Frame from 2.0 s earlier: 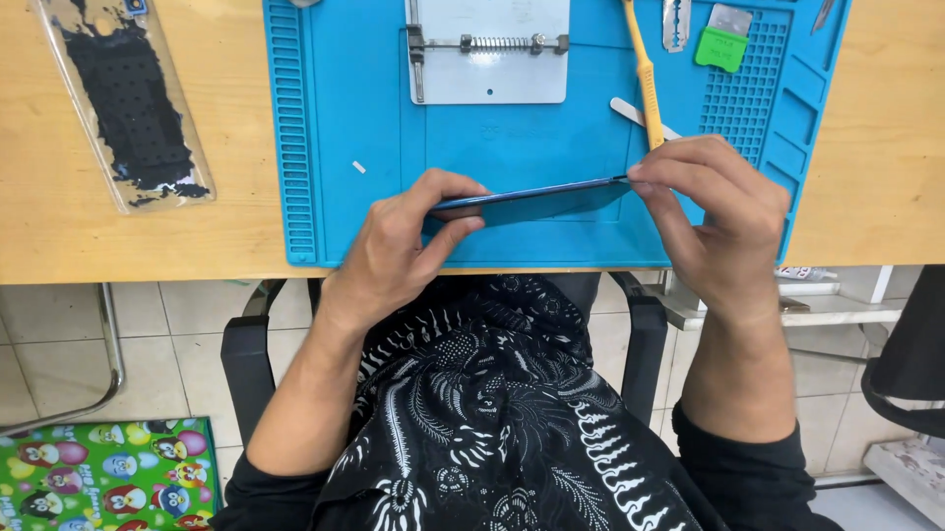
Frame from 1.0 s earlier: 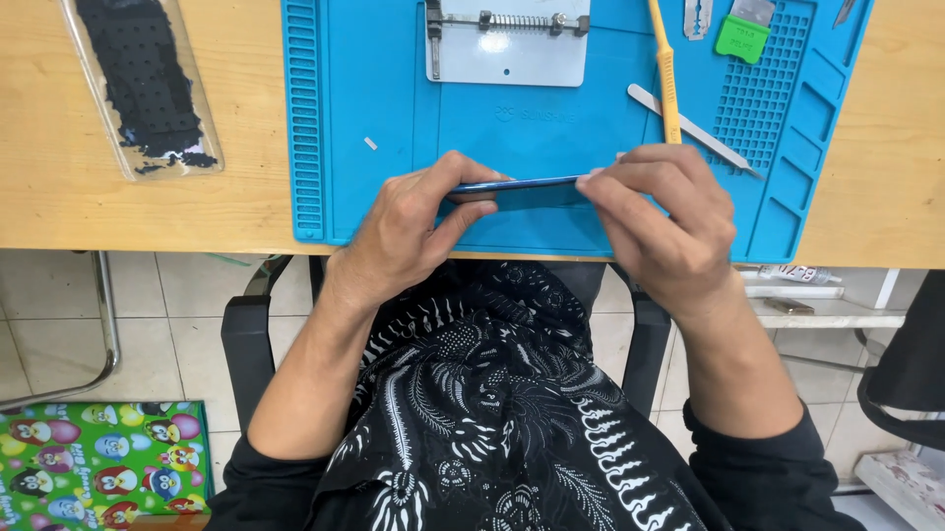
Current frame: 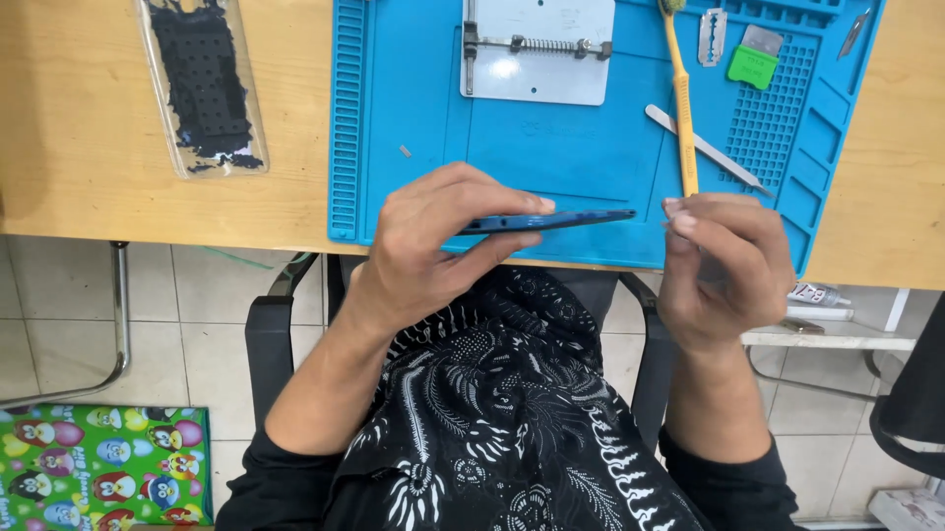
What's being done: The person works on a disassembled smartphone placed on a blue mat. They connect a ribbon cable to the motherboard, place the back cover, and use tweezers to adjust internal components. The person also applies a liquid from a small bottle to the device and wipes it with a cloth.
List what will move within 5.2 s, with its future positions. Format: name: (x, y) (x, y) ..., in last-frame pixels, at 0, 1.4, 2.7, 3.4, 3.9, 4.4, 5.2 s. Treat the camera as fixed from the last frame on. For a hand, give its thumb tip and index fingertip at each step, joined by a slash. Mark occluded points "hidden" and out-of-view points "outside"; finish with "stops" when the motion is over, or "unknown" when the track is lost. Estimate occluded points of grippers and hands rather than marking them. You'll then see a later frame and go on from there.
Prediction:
smartphone with orange ribbon cables: (543, 224) (654, 205) (684, 218) (663, 212) (449, 202) (446, 194) (507, 203)
blue phone back frame: (543, 220) (645, 197) (668, 205) (651, 201) (442, 195) (440, 186) (503, 197)
left hand: (542, 237)/(538, 206) (641, 206)/(613, 206) (666, 226)/(685, 199) (664, 217)/(655, 204) (558, 198)/(593, 195) (549, 189)/(566, 198) (473, 205)/(458, 208)
right hand: (682, 217)/(679, 223) (697, 190)/(695, 199) (741, 210)/(745, 206) (693, 182)/(691, 204) (673, 202)/(666, 203) (632, 191)/(622, 194) (483, 209)/(489, 217)

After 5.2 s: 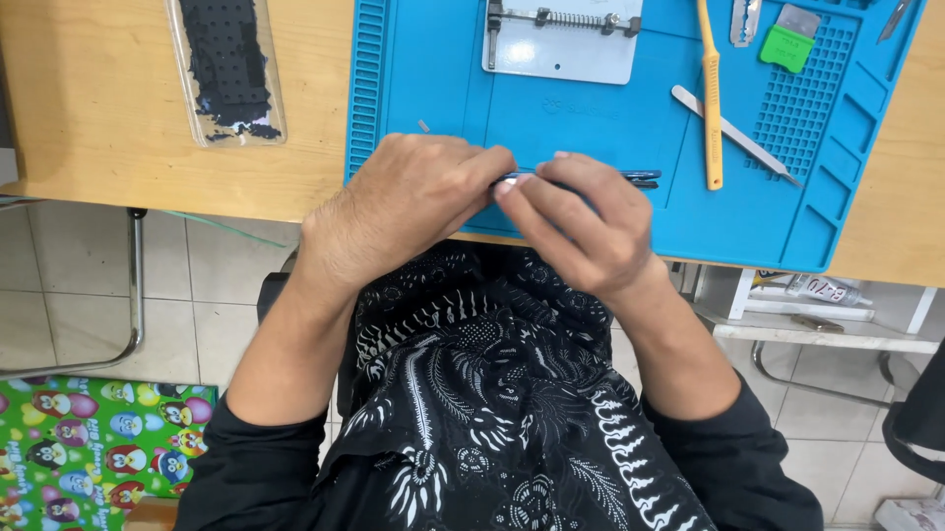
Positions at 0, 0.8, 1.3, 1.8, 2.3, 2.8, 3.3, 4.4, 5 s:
smartphone with orange ribbon cables: (529, 177) (650, 144) (645, 142) (640, 128) (598, 172) (570, 177) stops
blue phone back frame: (524, 173) (652, 143) (648, 140) (641, 125) (294, 44) (304, 37) stops
metal tweezers: (735, 136) (735, 136) (735, 136) (735, 136) (735, 136) (735, 136) (777, 107) (784, 266) (733, 266)
left hand: (492, 182)/(477, 185) (585, 223)/(603, 146) (579, 225)/(574, 111) (580, 221)/(575, 92) (351, 88)/outside (429, 125)/(412, 119) (443, 125)/(430, 128) (580, 232)/(577, 227) (575, 237)/(575, 232)
right hand: (504, 183)/(509, 191) (761, 143)/(768, 69) (806, 147)/(749, 50) (803, 142)/(740, 44) (639, 217)/(698, 115) (590, 230)/(655, 133) (698, 190)/(754, 130) (711, 268)/(714, 254) (677, 262)/(678, 249)

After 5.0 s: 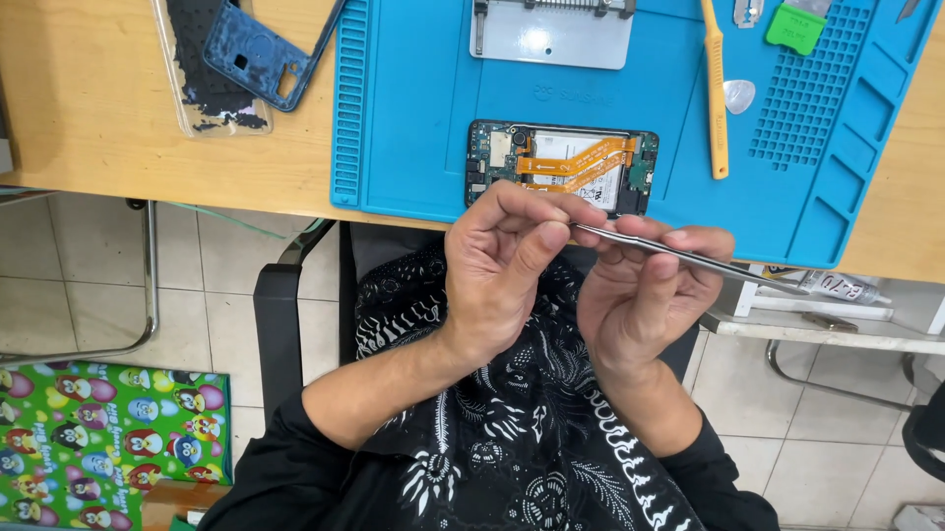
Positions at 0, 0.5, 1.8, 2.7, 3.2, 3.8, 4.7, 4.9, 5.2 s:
metal tweezers: (687, 258) (700, 230) (632, 132) (649, 144) (645, 144) (641, 141) (650, 135) stops
left hand: (557, 229)/(559, 224) (533, 216)/(534, 189) (490, 191)/(511, 181) (489, 207)/(507, 182) (475, 200)/(516, 184) (477, 197)/(515, 184) (487, 197)/(516, 164) (484, 194)/(515, 165) (479, 203)/(522, 165)
right hand: (670, 256)/(672, 243) (663, 220)/(673, 214) (599, 155)/(627, 151) (590, 164)/(612, 153) (585, 166)/(604, 154) (581, 164)/(599, 153) (588, 138)/(605, 140) stops

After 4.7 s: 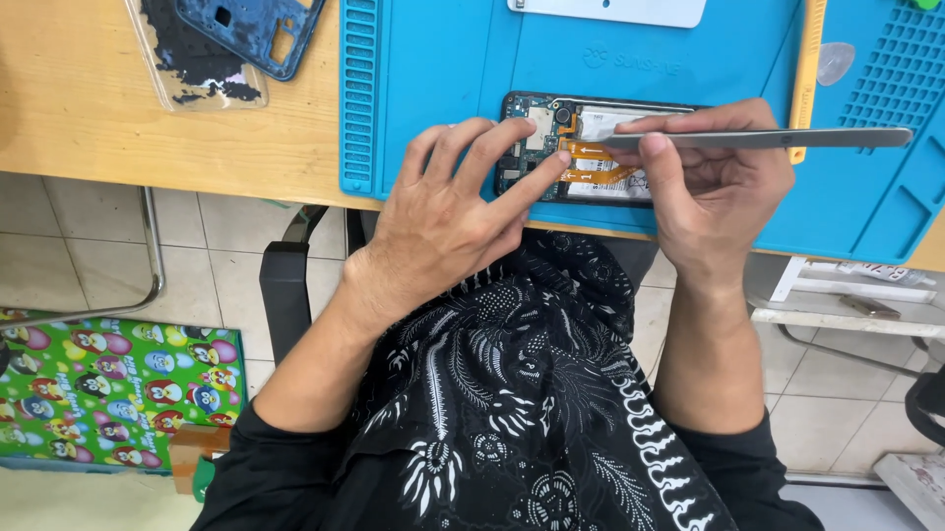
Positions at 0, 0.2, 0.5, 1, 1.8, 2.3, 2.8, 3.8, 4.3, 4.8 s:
metal tweezers: (746, 140) (742, 142) (744, 144) (746, 140) (795, 159) outside outside outside stops
left hand: (519, 188)/(559, 155) (516, 185)/(557, 155) (509, 193)/(565, 154) (513, 185)/(561, 152) (547, 150)/(552, 133) (566, 142)/(560, 147) (544, 135)/(537, 139) (425, 100)/(426, 96) (434, 99)/(433, 92) (430, 85)/(434, 86)
right hand: (650, 126)/(670, 129) (648, 128)/(669, 129) (648, 129)/(671, 130) (650, 127)/(670, 125) (723, 135)/(746, 128) outside outside unknown

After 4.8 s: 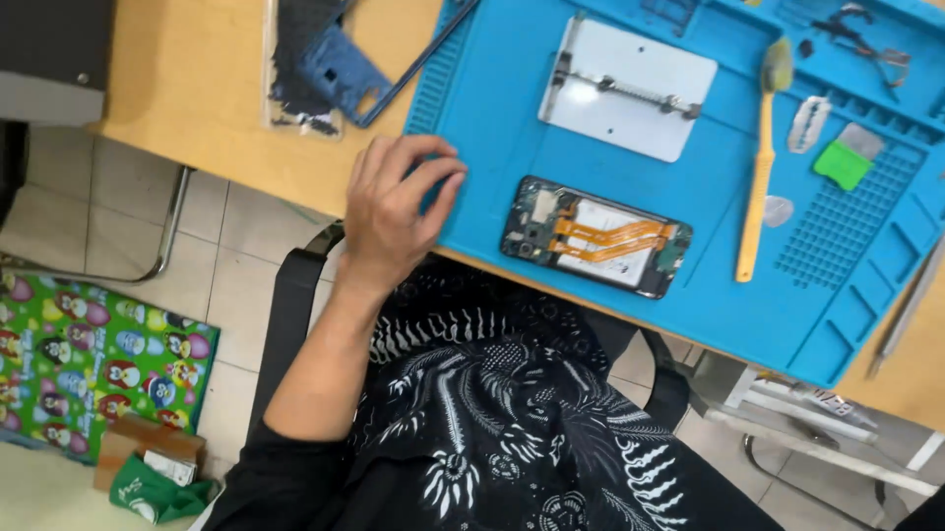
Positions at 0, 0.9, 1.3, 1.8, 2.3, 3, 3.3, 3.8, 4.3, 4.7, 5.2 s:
small white squeeze bottle: hidden (523, 416) (555, 360) (678, 287) (650, 290) stops
left hand: (459, 164)/(462, 165) (511, 424)/(518, 410) (533, 379)/(533, 365) (414, 178)/(421, 168) (433, 171)/(440, 167) stops
right hand: (894, 127)/(857, 129) (500, 395)/(500, 403) (553, 364)/(563, 342) (688, 297)/(676, 263) (654, 292)/(637, 265) (663, 303)/(643, 265) (649, 300)/(632, 265) stops

